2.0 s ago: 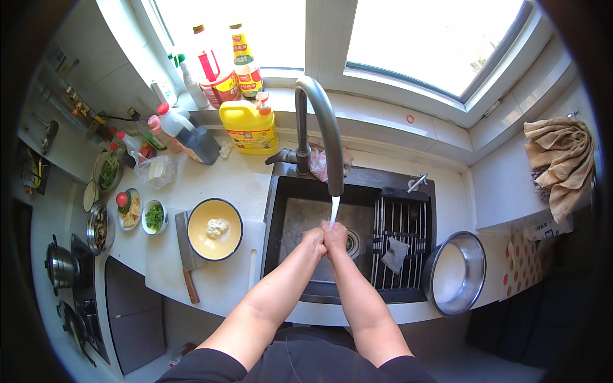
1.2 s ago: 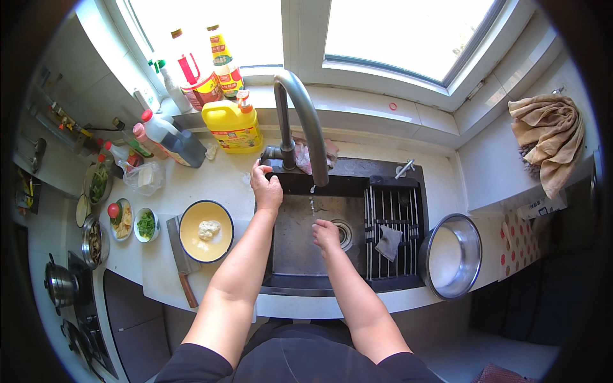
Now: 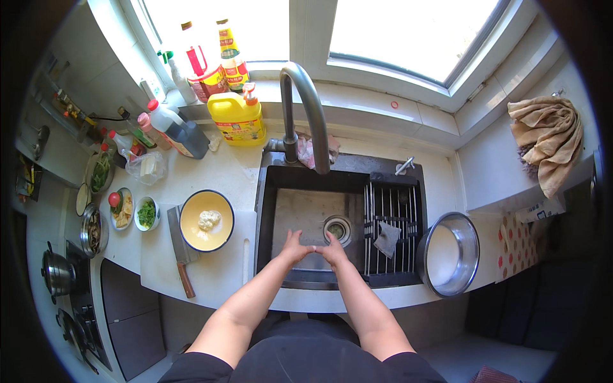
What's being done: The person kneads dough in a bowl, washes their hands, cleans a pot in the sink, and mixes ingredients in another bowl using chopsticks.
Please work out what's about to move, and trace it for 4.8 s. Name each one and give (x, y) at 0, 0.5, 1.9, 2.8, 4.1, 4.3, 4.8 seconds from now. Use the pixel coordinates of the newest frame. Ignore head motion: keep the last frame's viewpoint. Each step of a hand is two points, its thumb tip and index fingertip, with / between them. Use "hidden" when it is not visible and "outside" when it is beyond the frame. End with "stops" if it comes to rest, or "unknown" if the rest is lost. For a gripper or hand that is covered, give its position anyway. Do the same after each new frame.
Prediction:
yellow enamel bowl with dough lump: (207, 220) (207, 220) (207, 220) (209, 221) (132, 262) (136, 247) (120, 237)
left hand: (313, 248)/(298, 232) (312, 245)/(301, 227) (287, 248)/(277, 241) (207, 236)/(212, 235) (143, 279)/(146, 275) (146, 266)/(147, 260) (131, 253)/(132, 251)
right hand: (313, 248)/(326, 232) (322, 245)/(329, 235) (303, 246)/(309, 232) (248, 250)/(254, 235) (163, 260)/(164, 260) (170, 252)/(170, 252) (150, 246)/(153, 243)

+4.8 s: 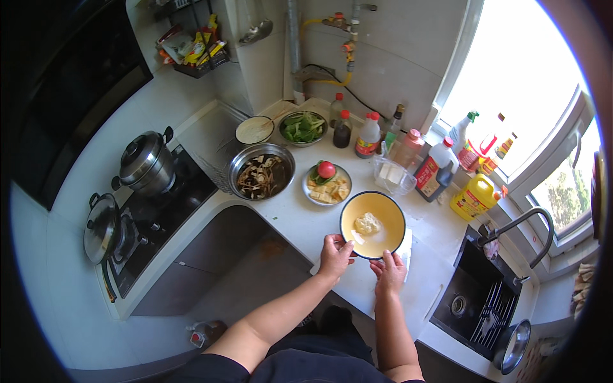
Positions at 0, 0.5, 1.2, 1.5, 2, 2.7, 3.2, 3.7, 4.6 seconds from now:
yellow enamel bowl with dough lump: (373, 225) (317, 224) (314, 217) stops
steel pot lid with glass centre: (140, 156) (140, 156) (140, 156) (140, 156) (137, 158) (207, 132) (212, 151) (213, 151) (212, 144)
left hand: (351, 242)/(343, 238) (303, 241)/(295, 241) (222, 196)/(221, 197) (139, 159)/(138, 157) (121, 154)/(120, 153) (178, 156)/(194, 162) (205, 168)/(207, 168) (202, 169)/(205, 177) (114, 187)/(116, 186)
right hand: (387, 251)/(384, 248) (332, 241)/(331, 242) (258, 185)/(261, 175) (152, 157)/(153, 148) (135, 154)/(135, 144) (219, 133)/(217, 133) (233, 157)/(232, 160) (225, 168)/(237, 167) (183, 144)/(183, 143)

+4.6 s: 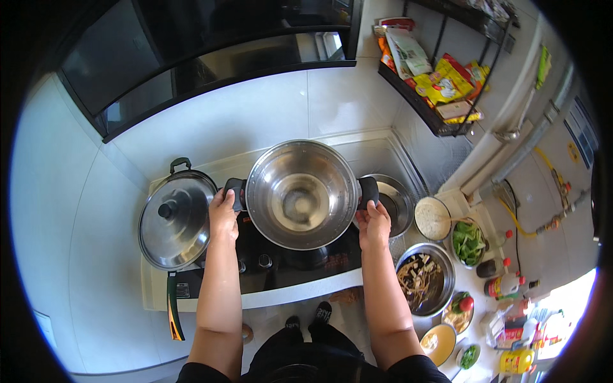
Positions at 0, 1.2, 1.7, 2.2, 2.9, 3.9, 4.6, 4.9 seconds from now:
steel pot with two black handles: (302, 195) hidden hidden hidden outside outside hidden hidden
left hand: (231, 189)/(235, 186) outside outside outside outside outside outside outside

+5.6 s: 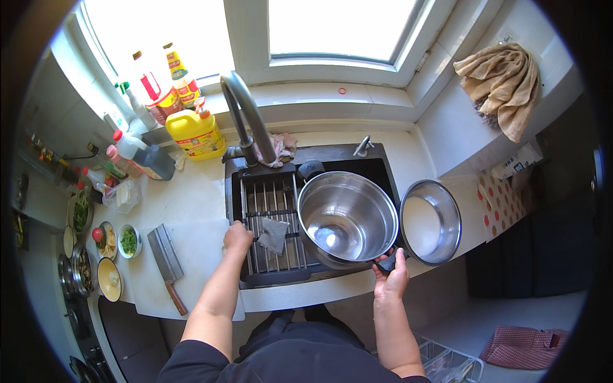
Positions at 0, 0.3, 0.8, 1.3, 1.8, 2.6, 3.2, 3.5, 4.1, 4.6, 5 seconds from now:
steel pot with two black handles: (347, 218) (346, 218) (343, 220) (340, 216) (334, 218) (340, 209) stops
left hand: (246, 232)/(240, 229) (241, 230)/(238, 229) (324, 231)/(317, 247) (323, 243)/(325, 241) (328, 247)/(326, 240) (321, 206)/(308, 200) (336, 163)/(341, 152) (329, 166)/(332, 154) (319, 200)/(318, 188) (307, 249)/(303, 235) (210, 320)/(207, 311)
right hand: (403, 249)/(390, 249) (393, 249)/(383, 250) (380, 243)/(373, 246) (375, 236)/(371, 239) (363, 247)/(374, 251) (380, 168)/(380, 163) (368, 150)/(362, 146) (368, 148)/(365, 147) (381, 151)/(382, 143) (321, 250)/(323, 251) (230, 314)/(235, 313)

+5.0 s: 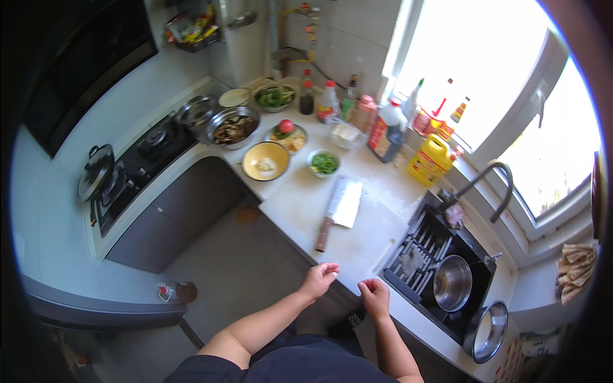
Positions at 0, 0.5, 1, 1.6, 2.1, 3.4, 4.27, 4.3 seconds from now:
enamel bowl of white batter: (235, 98) (235, 98) (235, 98) (239, 106) (241, 101) (284, 209) (360, 257) (362, 252)
pair of wooden chopsticks: hidden hidden (250, 88) (250, 88) (256, 85) (269, 217) (385, 272) (387, 273)
left hand: (336, 273)/(338, 265) (238, 218)/(241, 214) (186, 148)/(188, 147) (232, 121)/(232, 125) (230, 112)/(233, 113) (277, 171)/(299, 201) (356, 217)/(369, 245) (357, 212)/(371, 240)
right hand: (361, 282)/(362, 285) (275, 225)/(278, 227) (206, 145)/(208, 147) (251, 106)/(254, 110) (256, 111)/(259, 113) (275, 228)/(280, 225) (379, 272)/(382, 271) (381, 276)/(384, 274)

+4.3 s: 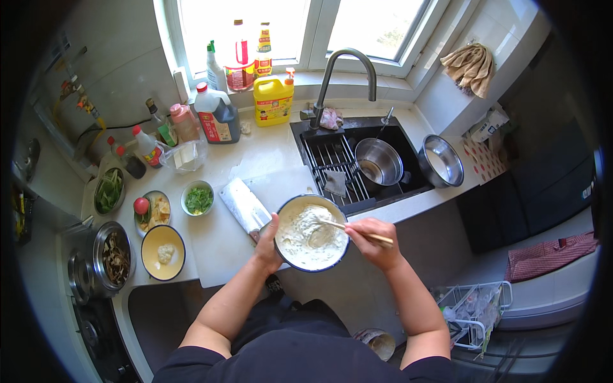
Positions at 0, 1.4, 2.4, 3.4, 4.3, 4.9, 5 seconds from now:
enamel bowl of white batter: (311, 233) (304, 199) (299, 195) hidden (306, 197) (300, 197) (301, 198)
pair of wooden chopsticks: (354, 231) (348, 207) (349, 195) (340, 180) (338, 187) (345, 204) (353, 190)
left hand: (271, 211)/(303, 214) (267, 196)/(284, 196) (262, 193)/(281, 195) unknown
right hand: (348, 233)/(349, 230) (345, 201)/(340, 202) (342, 193)/(338, 195) (328, 187)/(326, 186) (328, 194)/(326, 192) (341, 195)/(338, 196) (343, 196)/(340, 197)

